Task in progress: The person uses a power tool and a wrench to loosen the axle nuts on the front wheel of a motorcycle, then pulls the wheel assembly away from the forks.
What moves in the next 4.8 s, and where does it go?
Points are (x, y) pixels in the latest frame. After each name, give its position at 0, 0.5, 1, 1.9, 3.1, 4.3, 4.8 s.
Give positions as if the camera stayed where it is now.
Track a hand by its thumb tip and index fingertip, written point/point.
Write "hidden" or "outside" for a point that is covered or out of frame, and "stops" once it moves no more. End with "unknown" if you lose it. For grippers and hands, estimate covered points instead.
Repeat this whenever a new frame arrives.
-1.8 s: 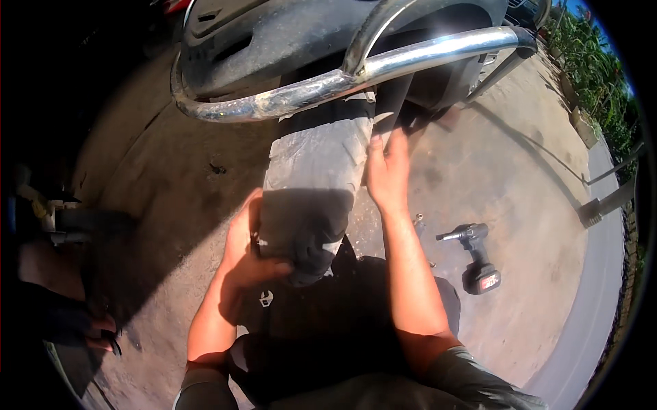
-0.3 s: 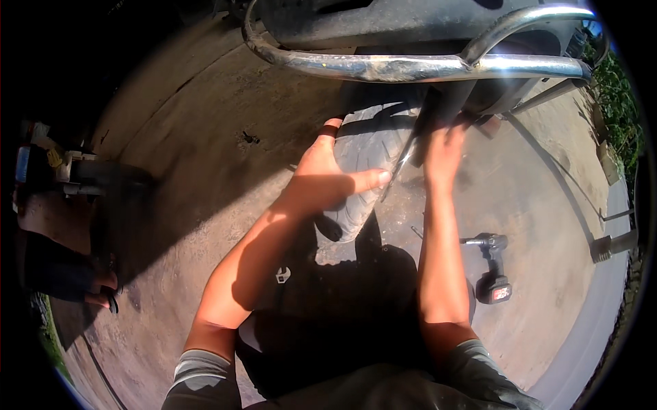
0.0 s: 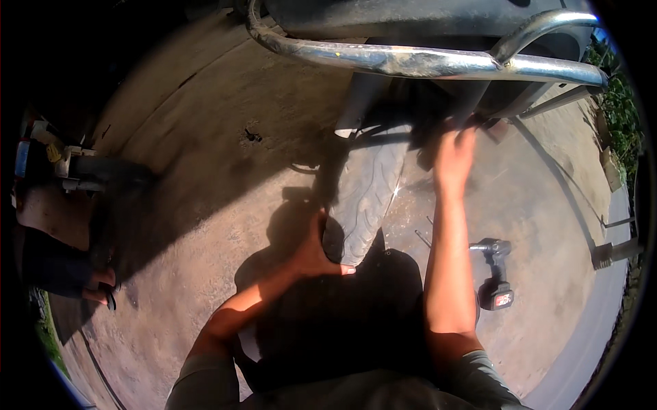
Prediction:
scooter wheel with tire and brake disc: (368, 195) (341, 245) (322, 263) (200, 344) (181, 304) (181, 304) hidden
scooter front fork with brake caliper: (464, 108) (455, 135) (455, 133) (455, 133) (455, 133) (458, 140) (415, 131)
left hand: (350, 271)/(321, 208) (311, 328)/(318, 265) (283, 335)/(300, 267) (185, 393)/(196, 392) (216, 306)/(216, 304) (253, 276)/(243, 265) (370, 172)/(366, 142)
right hand: (448, 120)/(466, 111) (466, 149)/(473, 145) (433, 193)/(416, 193) (341, 239)/(342, 241) (457, 193)/(460, 191) (429, 166)/(436, 162) (386, 181)/(409, 158)

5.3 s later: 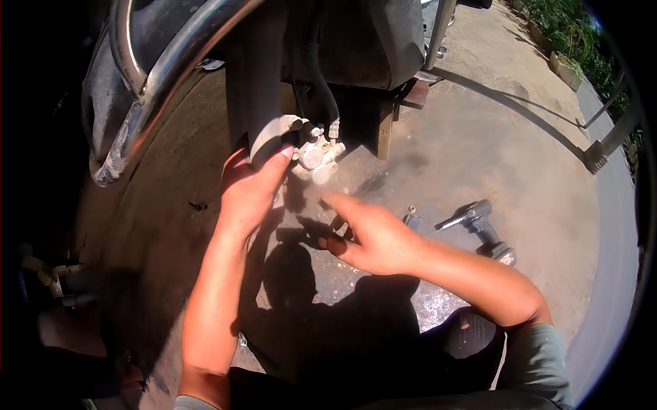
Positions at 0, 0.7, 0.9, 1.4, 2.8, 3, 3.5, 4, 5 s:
slim long steel socket bit: (394, 222) (394, 222) (394, 222) (394, 222) (387, 220) (397, 221) (429, 222) (452, 287) (355, 256)
scooter front fork with brake caliper: (267, 128) (273, 132) (274, 134) (281, 138) (256, 154) (284, 152) stops
left hand: (288, 151)/(288, 146) (290, 150)/(301, 137) (292, 158)/(302, 139) (295, 169)/(295, 154) (268, 187)/(246, 169) (236, 206)/(214, 175) (226, 242)/(223, 239) (215, 213)/(211, 210) (350, 272)/(342, 262)
right hand: (330, 241)/(324, 190) (357, 197)/(354, 164) (353, 190)/(353, 154) (413, 196)/(412, 161) (404, 229)/(406, 222) (405, 223)/(406, 218) (451, 216)/(449, 213) (470, 288)/(473, 278) (368, 248)/(366, 250)

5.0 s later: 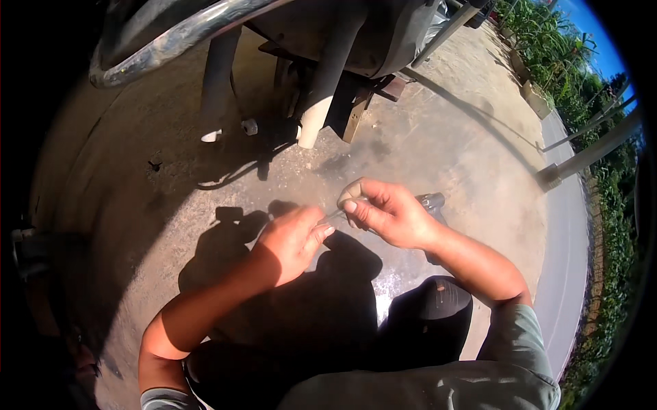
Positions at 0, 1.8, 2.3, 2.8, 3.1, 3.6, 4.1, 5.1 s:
cordless impact wrench: (432, 206) (423, 206) (415, 213) (402, 225) (389, 235) (411, 223) (432, 217) (432, 166)
slim long steel socket bit: (334, 215) (348, 213) (339, 192) (323, 159) (308, 128) (271, 168) (319, 188) (366, 80)
short steel socket adapter: hidden (338, 229) (349, 203) (364, 165) (377, 134) (358, 170) (418, 195) (390, 102)
scooter front fork with brake caliper: (318, 108) (318, 108) (318, 108) (318, 108) (318, 108) (318, 108) (318, 108) (268, 98)
left hand: (325, 232)/(317, 223) (358, 238)/(351, 234) (345, 200)/(329, 192) unknown
right hand: (349, 208)/(344, 211) (408, 211)/(412, 194) (311, 215)/(304, 192) (325, 209)/(305, 202) (379, 199)/(352, 194) (379, 249)/(370, 235) (382, 250)/(370, 243) (422, 155)/(406, 156)

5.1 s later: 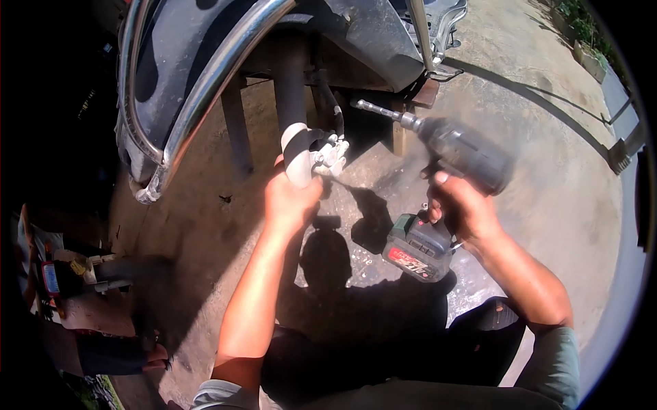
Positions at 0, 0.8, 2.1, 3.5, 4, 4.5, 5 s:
cordless impact wrench: (450, 190) (422, 137) (474, 196) (515, 275) stops
slim long steel socket bit: (374, 109) (328, 83) (425, 130) (483, 254) stops
short steel socket adapter: (409, 121) (360, 80) (460, 140) (496, 256) stops
scooter front fork with brake caliper: (296, 141) (290, 149) (274, 156) (273, 142) stops
left hand: (321, 181)/(309, 167) (307, 183)/(302, 166) (301, 182)/(293, 166) (424, 193)/(419, 197) (412, 89)/(405, 89) (391, 84)/(390, 88) (464, 191)/(469, 184)
right hand: (441, 178)/(430, 178) (408, 124)/(409, 122) (482, 179)/(462, 182) (536, 171)/(545, 165) stops

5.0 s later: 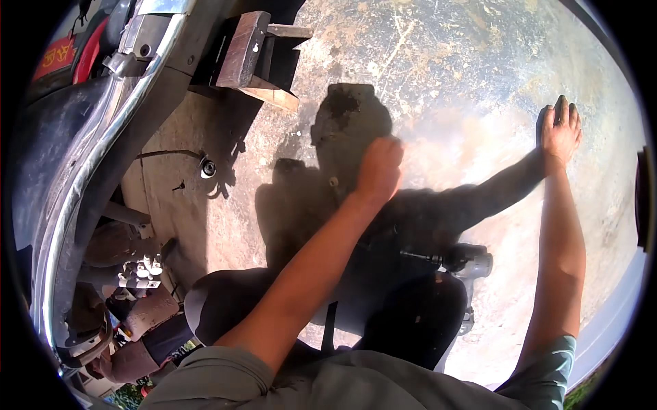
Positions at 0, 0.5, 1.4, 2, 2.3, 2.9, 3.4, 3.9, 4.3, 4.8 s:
scooter front fork with brake caliper: (118, 277) (118, 277) (124, 278) (126, 275) (127, 279) (134, 288) (134, 287) hidden hidden hidden
left hand: (397, 151)/(402, 141) (277, 239)/(273, 232) (142, 275)/(141, 265) (143, 271)/(140, 256) (146, 273)/(140, 259) (157, 279)/(142, 255) (189, 304)/(191, 301) (297, 382)/(299, 384) (259, 401)/(262, 403) (172, 349)/(172, 346)
right hand: (550, 106)/(564, 95) (549, 97)/(558, 94) (94, 216)/(98, 200) (117, 249)/(103, 236) (171, 285)/(147, 277) (205, 284)/(193, 278) (248, 309)/(248, 296) (189, 358)/(194, 353) (130, 336)/(129, 326) (131, 265)/(136, 265)

